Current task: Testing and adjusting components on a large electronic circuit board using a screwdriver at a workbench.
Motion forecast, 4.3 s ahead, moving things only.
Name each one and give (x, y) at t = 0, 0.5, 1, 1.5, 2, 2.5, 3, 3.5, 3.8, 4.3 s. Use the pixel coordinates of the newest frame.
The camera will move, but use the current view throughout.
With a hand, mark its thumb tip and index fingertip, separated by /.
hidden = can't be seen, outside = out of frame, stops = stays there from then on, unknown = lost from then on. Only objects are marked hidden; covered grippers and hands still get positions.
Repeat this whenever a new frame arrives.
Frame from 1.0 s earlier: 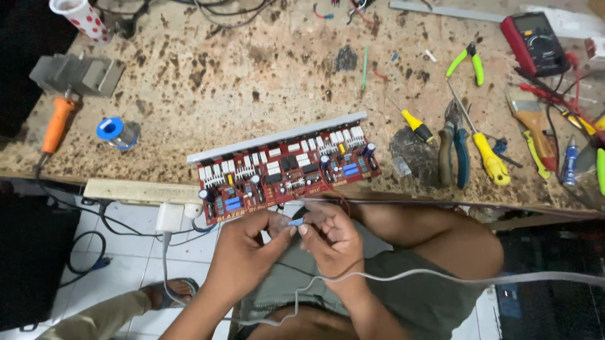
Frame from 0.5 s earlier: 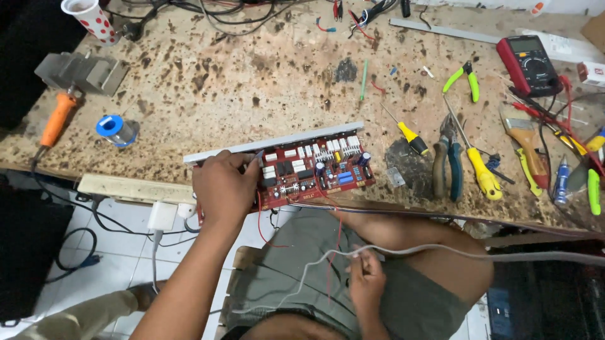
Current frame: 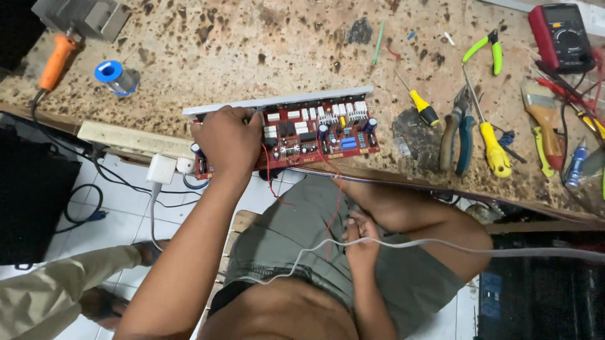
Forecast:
small yellow and black screwdriver: (421, 106) (421, 106) (421, 106) (421, 106) (421, 106) (421, 106) (421, 106) (421, 106) (422, 101) (406, 129)
left hand: (257, 116)/(255, 120) (262, 116)/(256, 118) (257, 119)/(253, 118) (260, 117)/(255, 118) (258, 116)/(254, 118) (254, 118)/(251, 115) (234, 113)/(231, 105) (210, 113)/(209, 100) (205, 111)/(204, 97) (201, 98)/(201, 88)
right hand: (352, 220)/(351, 215) (349, 221)/(347, 215) (345, 221)/(343, 216) (346, 223)/(344, 217) (344, 223)/(342, 217) (343, 223)/(341, 218) (360, 225)/(358, 221) (427, 114)/(442, 100) (424, 116)/(433, 101) (403, 140)/(416, 123)

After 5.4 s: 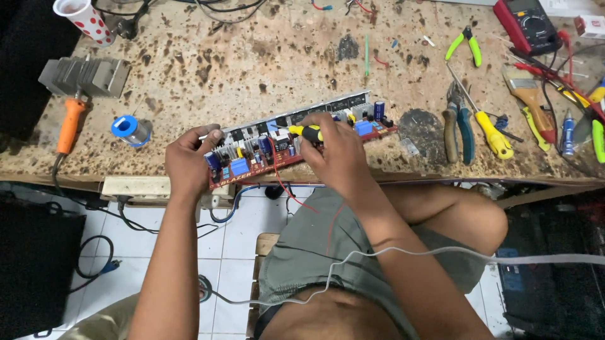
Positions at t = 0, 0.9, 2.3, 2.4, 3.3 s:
right hand: (304, 141)/(307, 125) (299, 140)/(302, 125) (307, 144)/(309, 129) (307, 144)/(309, 129) (316, 143)/(320, 127)

